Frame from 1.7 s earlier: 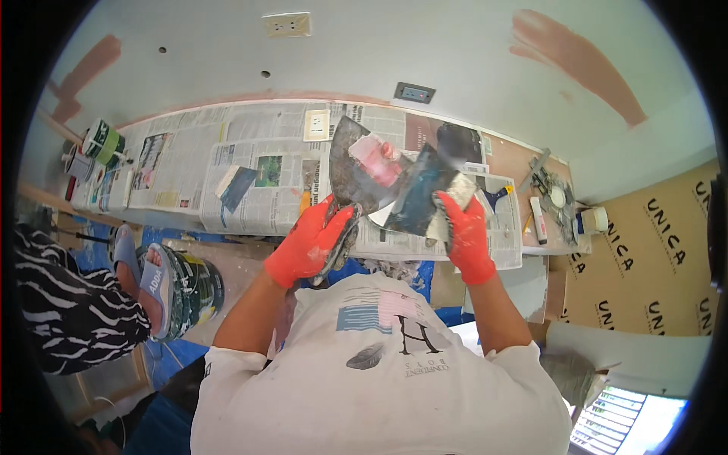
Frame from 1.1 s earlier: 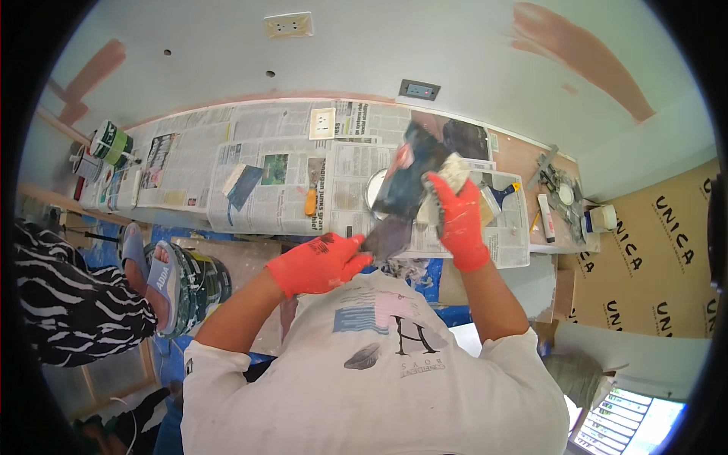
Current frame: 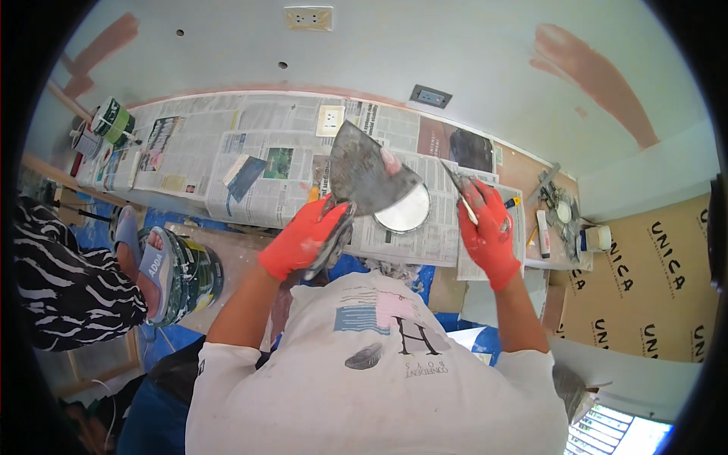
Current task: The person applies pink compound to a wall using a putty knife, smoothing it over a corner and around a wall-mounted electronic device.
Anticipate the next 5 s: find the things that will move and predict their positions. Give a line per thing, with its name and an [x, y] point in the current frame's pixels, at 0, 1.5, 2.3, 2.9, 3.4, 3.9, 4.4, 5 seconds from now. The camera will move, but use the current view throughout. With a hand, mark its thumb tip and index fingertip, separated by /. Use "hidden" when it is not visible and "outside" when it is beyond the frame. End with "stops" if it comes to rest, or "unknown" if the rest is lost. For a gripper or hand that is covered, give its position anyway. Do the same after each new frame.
wide triangular putty knife: [362, 180] [367, 194] [388, 196] [388, 191] [362, 164] [327, 137] [282, 123] [313, 187]
rectangular scraper with white grip: [460, 193] [464, 195] [475, 188] [465, 192] [412, 238] [436, 192] [353, 123] [346, 140]
left hand: [337, 221]/[346, 206] [338, 220]/[351, 217] [346, 230]/[365, 207] [349, 227]/[361, 207] [346, 199]/[352, 192] [313, 195]/[307, 164] [260, 159]/[266, 158] [284, 237]/[299, 209]
right hand: [462, 210]/[461, 181] [459, 218]/[458, 188] [471, 232]/[469, 208] [479, 227]/[477, 209] [434, 251]/[428, 234] [440, 215]/[453, 190] [363, 122]/[364, 117] [356, 139]/[358, 131]

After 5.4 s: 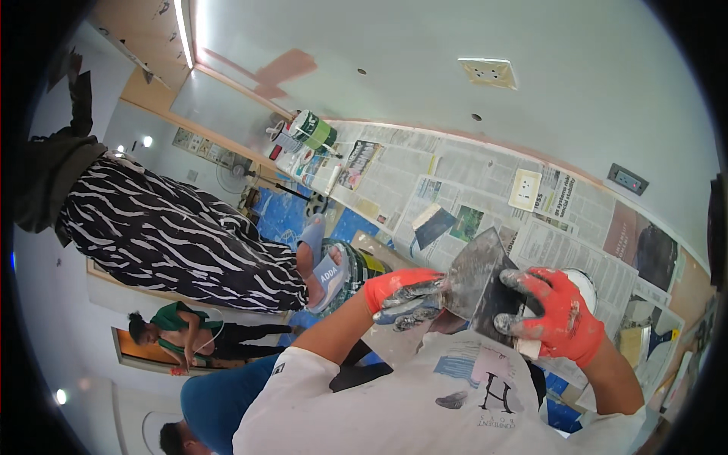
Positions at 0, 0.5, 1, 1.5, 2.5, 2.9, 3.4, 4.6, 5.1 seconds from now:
wide triangular putty knife: [469, 284] [484, 287] [480, 212] [476, 196] [417, 211] [446, 207] [428, 179] [451, 187] [454, 218]
rectangular scraper with white grip: [506, 305] [549, 292] [532, 234] [481, 191] [432, 211] [522, 204] [493, 244] [482, 193] [459, 227]
left hand: [445, 290]/[449, 301] [447, 288]/[454, 299] [461, 267]/[471, 241] [453, 256]/[463, 227] [385, 222]/[411, 218] [389, 232]/[438, 222] [377, 212]/[428, 197] [417, 226]/[433, 206] [415, 224]/[428, 231]
right hand: [516, 340]/[501, 325] [566, 319]/[546, 292] [532, 254]/[539, 229] [479, 213]/[487, 191] [445, 239]/[417, 207] [528, 244]/[529, 212] [521, 265]/[511, 235] [484, 193]/[495, 185] [449, 238]/[445, 206]

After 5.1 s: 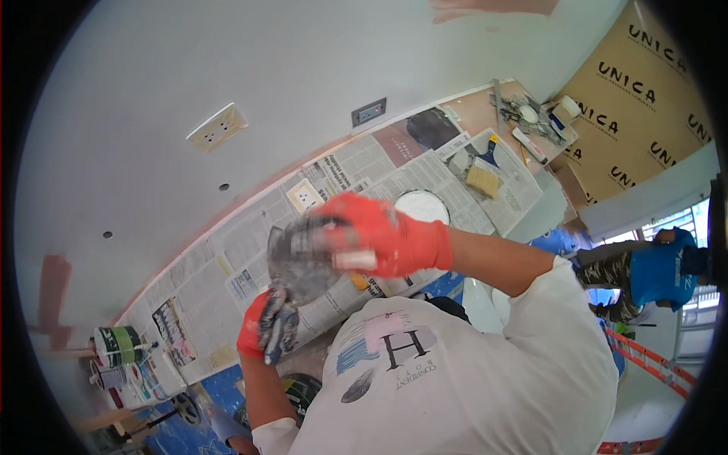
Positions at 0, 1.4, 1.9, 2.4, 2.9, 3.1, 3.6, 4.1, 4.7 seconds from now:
wide triangular putty knife: [293, 271] [256, 180] [275, 167] [363, 179] [394, 158] [406, 116] [398, 6] stops
rectangular scraper with white grip: [332, 247] [437, 116] [407, 131] [417, 179] [467, 137] [523, 98] [563, 20] [556, 2] [553, 4]
left hand: [276, 311]/[290, 304] [261, 216]/[274, 218] [284, 204]/[293, 205] [352, 221]/[353, 194] [379, 192]/[381, 167] [384, 133]/[380, 97] outside outside outside
right hand: [334, 265]/[305, 246] [435, 147]/[439, 110] [417, 156]/[415, 125] [435, 164]/[417, 168] [483, 134]/[470, 129] [534, 110]/[526, 99] [565, 19]/[560, 18] [553, 5]/[554, 3] [552, 8]/[551, 6]

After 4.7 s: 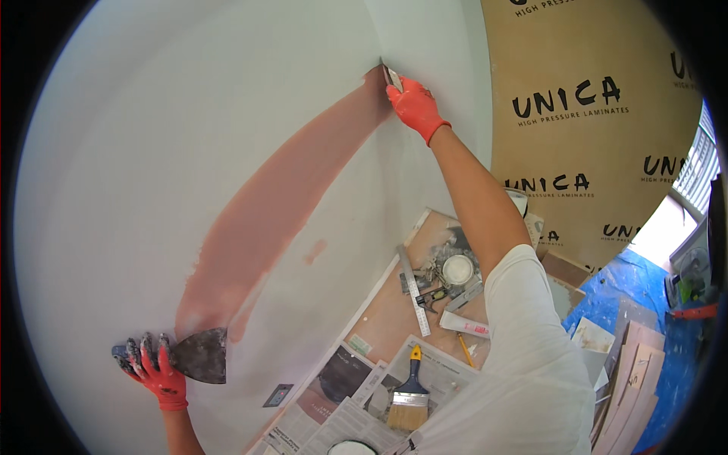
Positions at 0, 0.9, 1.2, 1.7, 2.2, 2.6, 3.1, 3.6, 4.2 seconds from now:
wide triangular putty knife: [196, 356] [196, 352] [196, 357] [196, 357] [195, 354] [196, 356] [196, 354] [209, 355] [243, 391]
rectangular scraper with white grip: [389, 77] [399, 174] [404, 118] [384, 93] [273, 196] [396, 86] [338, 138] [270, 253] [337, 358]
left hand: [161, 352]/[158, 341] [160, 350]/[158, 338] [160, 353]/[158, 340] [161, 354]/[159, 344] [163, 351]/[158, 340] [162, 353]/[158, 342] [162, 351]/[159, 342] [177, 360]/[171, 344] [234, 432]/[236, 399]
right hand: [390, 90]/[391, 82] [403, 174]/[401, 182] [405, 120]/[402, 119] [381, 108]/[383, 100] [276, 213]/[284, 196] [395, 99]/[401, 87] [337, 155]/[342, 137] [286, 276]/[273, 241] [375, 362]/[332, 365]

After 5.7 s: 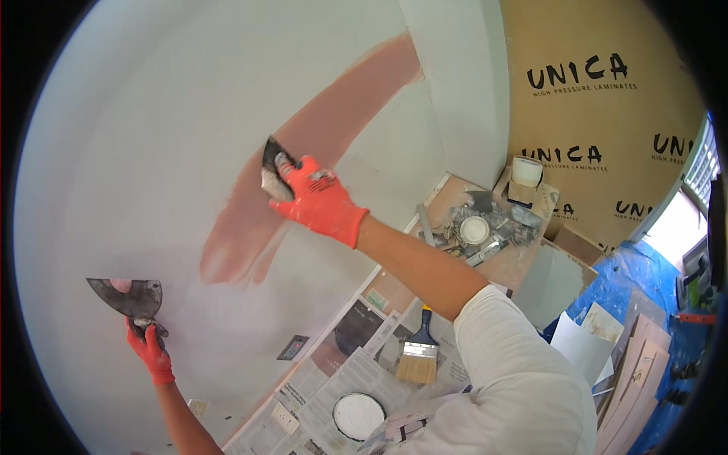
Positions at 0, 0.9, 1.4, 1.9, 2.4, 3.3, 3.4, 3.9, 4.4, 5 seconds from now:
wide triangular putty knife: [132, 301] [325, 336] [319, 202] [215, 297] [139, 324] [133, 322] stops
rectangular scraper with white grip: [276, 169] [386, 329] [462, 285] [372, 199] [304, 136] [255, 217] [309, 170] [305, 179] [258, 208] [328, 128]
left hand: [149, 327]/[138, 310] [300, 366]/[294, 347] [294, 225]/[278, 214] [208, 314]/[200, 305] [159, 338]/[154, 328] stops
right hand: [275, 205]/[286, 163] [416, 319]/[395, 312] [483, 284]/[477, 268] [381, 205]/[374, 197] [305, 156]/[311, 136] [260, 239]/[256, 216] [307, 189]/[314, 171] [304, 196]/[312, 175] [265, 233]/[262, 205] [328, 151]/[332, 125]

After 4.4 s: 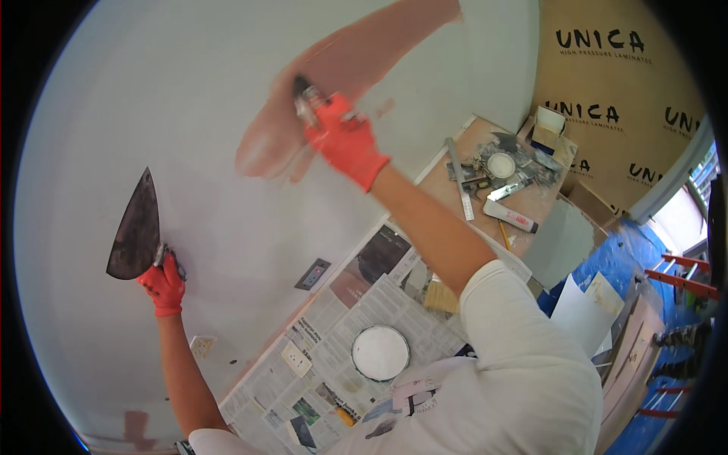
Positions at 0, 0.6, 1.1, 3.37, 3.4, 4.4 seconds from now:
wide triangular putty knife: [136, 234] [138, 232] [137, 236] [92, 265] [93, 265] [98, 244]
rectangular scraper with white grip: [306, 101] [381, 42] [391, 42] [415, 14] [406, 18] [274, 129]
left hand: [167, 254]/[167, 249] [167, 251]/[165, 244] [166, 256]/[165, 249] [107, 283]/[118, 270] [107, 285]/[118, 272] [113, 267]/[127, 254]
right hand: [310, 127]/[310, 99] [379, 61]/[385, 40] [388, 56]/[392, 41] [419, 29]/[422, 10] [407, 38]/[410, 17] [272, 166]/[281, 126]

